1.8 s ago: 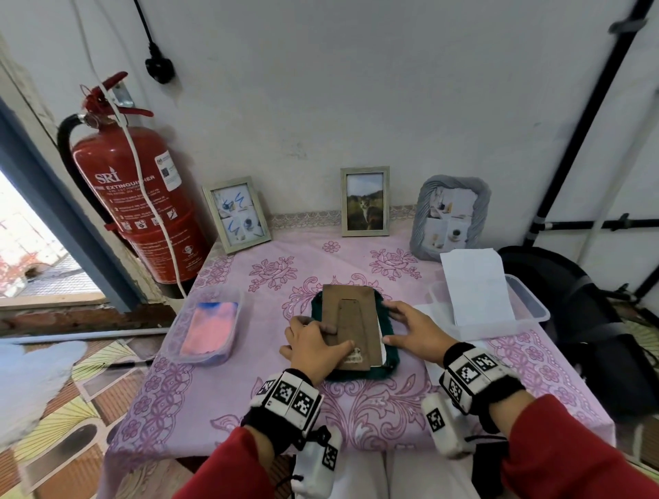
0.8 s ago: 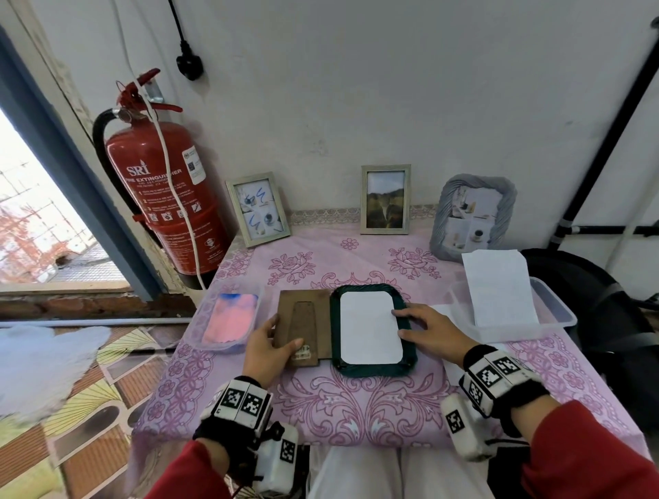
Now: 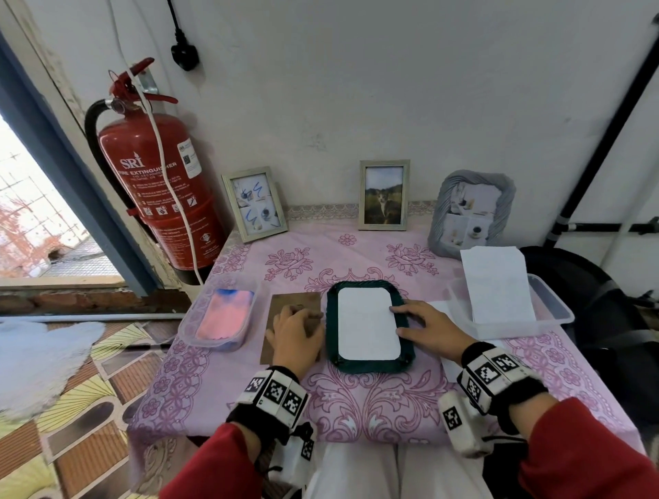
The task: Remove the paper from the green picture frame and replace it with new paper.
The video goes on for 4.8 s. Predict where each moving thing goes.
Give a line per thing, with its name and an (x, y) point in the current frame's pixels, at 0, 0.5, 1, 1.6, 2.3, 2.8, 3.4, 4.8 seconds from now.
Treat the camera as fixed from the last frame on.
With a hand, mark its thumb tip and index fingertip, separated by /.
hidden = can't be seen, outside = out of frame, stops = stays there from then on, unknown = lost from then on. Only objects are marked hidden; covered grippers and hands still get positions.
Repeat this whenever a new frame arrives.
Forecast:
white rounded-corner paper: (368, 323) (367, 321) (354, 312) (339, 312) (393, 304) (450, 319) (482, 343) (446, 315)
left hand: (320, 321)/(319, 313) (345, 322)/(336, 320) (328, 315)/(322, 312) (314, 312)/(309, 310) (364, 308)/(357, 295) (415, 323)/(407, 311) (444, 347)/(431, 333) (480, 287)/(467, 285)
right hand: (399, 331)/(391, 307) (398, 334)/(392, 309) (396, 336)/(391, 308) (394, 338)/(392, 308) (472, 321)/(460, 295) (503, 318)/(497, 315) (491, 330)/(485, 327) (521, 297)/(531, 279)

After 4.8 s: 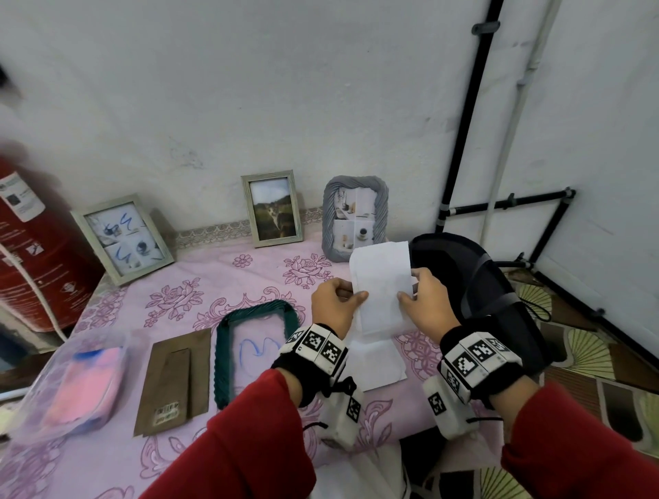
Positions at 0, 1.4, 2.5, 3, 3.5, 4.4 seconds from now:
rounded-corner paper with printed picture: (382, 284) (232, 297) (214, 378) (205, 384) (192, 384) (158, 430)
left hand: (363, 291)/(353, 291) (232, 288)/(223, 267) (241, 370)/(227, 340) (244, 374)/(227, 343) (205, 354)/(189, 335) (188, 379)/(150, 382)
right hand: (402, 293)/(409, 273) (288, 279)/(289, 261) (280, 370)/(283, 323) (280, 367)/(279, 326) (285, 361)/(284, 326) (301, 348)/(290, 325)

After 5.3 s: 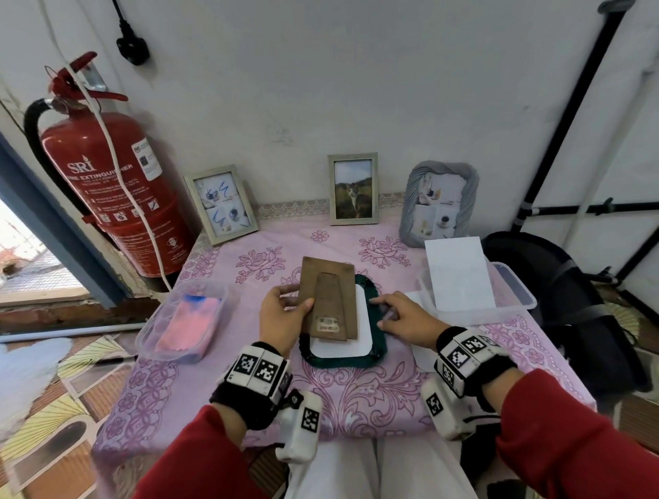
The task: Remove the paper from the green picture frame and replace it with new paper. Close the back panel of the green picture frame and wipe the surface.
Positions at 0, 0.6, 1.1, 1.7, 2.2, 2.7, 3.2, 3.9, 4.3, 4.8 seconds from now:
brown back panel: (328, 298) (341, 316) (342, 320) (342, 322) stops
left hand: (310, 300)/(298, 288) (323, 317)/(309, 306) (310, 315)/(301, 309) (320, 330)/(310, 320) (323, 332)/(309, 324) (313, 333)/(310, 333) (301, 312)/(298, 307) (319, 318)/(300, 295) stops
right hand: (379, 323)/(371, 301) (377, 323)/(370, 301) (376, 321)/(369, 302) (370, 333)/(368, 301) (370, 333)/(366, 302) (376, 329)/(375, 330) (372, 302)/(367, 294) (359, 308)/(370, 286) stops

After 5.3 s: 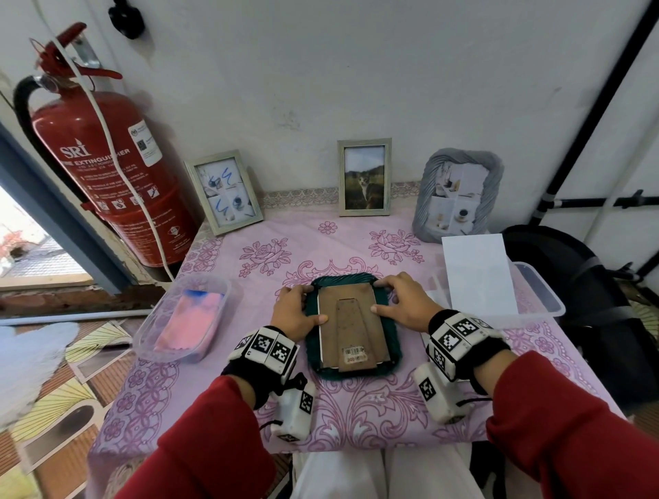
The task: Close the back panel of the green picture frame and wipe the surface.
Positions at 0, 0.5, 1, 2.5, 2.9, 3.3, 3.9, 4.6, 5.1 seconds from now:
left hand: (324, 319)/(310, 289) (325, 318)/(312, 288) (323, 317)/(312, 286) (319, 366)/(315, 359) (323, 367)/(315, 360) (321, 369)/(317, 359) (321, 366)/(319, 359) (328, 362)/(318, 360) (323, 365)/(319, 361)
right hand: (371, 308)/(376, 284) (372, 308)/(376, 283) (372, 309)/(376, 284) (385, 358)/(393, 355) (389, 359)/(391, 351) (389, 360)/(387, 352) (389, 360)/(387, 355) (392, 361)/(380, 340) (386, 357)/(389, 347)

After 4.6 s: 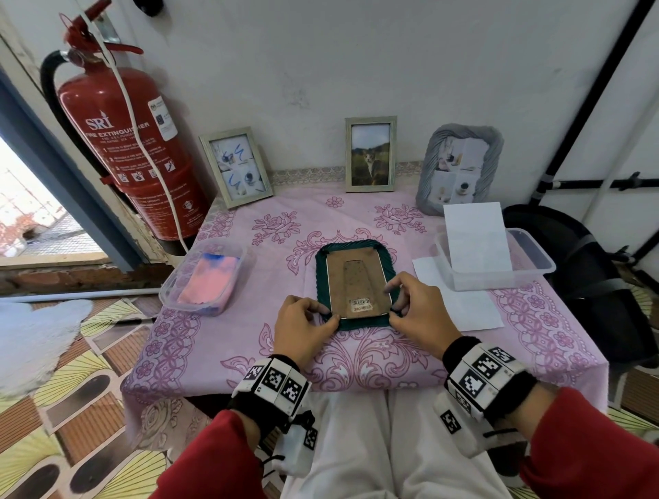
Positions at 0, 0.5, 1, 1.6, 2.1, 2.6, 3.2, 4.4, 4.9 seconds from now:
green picture frame: (356, 285) (356, 285) (356, 285) (356, 285) (359, 285) (372, 258) (394, 207) (359, 244) (350, 271)
brown back panel: (356, 283) (356, 283) (356, 283) (356, 283) (359, 284) (374, 259) (398, 211) hidden hidden
rounded-corner paper with printed picture: hidden hidden hidden hidden hidden hidden hidden (359, 240) (350, 266)
left hand: (337, 315)/(328, 313) (333, 317)/(329, 314) (331, 318)/(332, 312) (328, 316)/(330, 310) (333, 300)/(315, 290) (358, 282)/(341, 263) (397, 258)/(384, 230) (332, 259)/(316, 224) (329, 284)/(315, 252)
right hand: (396, 314)/(386, 294) (390, 311)/(393, 303) (391, 310)/(392, 301) (392, 309)/(394, 301) (387, 288)/(386, 295) (386, 259)/(382, 243) (392, 199)/(405, 193) (387, 267)/(398, 225) (379, 299)/(384, 263)

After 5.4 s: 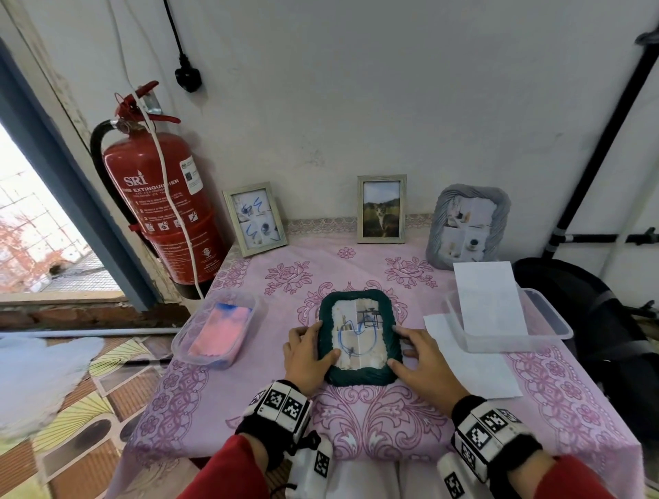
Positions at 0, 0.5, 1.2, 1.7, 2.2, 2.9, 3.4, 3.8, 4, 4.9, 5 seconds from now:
pink and blue cloth: (220, 330) (220, 330) (228, 326) (235, 266) (356, 306) (363, 334) (353, 330) (342, 332) (354, 349) (343, 340) (348, 349)
left hand: (337, 347)/(319, 319) (309, 311)/(302, 294) (230, 341)/(230, 319) (239, 281)/(233, 261) (355, 316)/(350, 299) (363, 342)/(358, 311) (336, 374)/(328, 309) stops
right hand: (388, 360)/(392, 326) (388, 363)/(389, 330) (388, 362)/(387, 329) (387, 362)/(387, 330) (389, 360)/(390, 328) (393, 362)/(390, 328) (348, 351)/(346, 318) (347, 343)/(341, 334) (369, 366)/(347, 349) (352, 353)/(334, 344) (361, 362)/(338, 354)

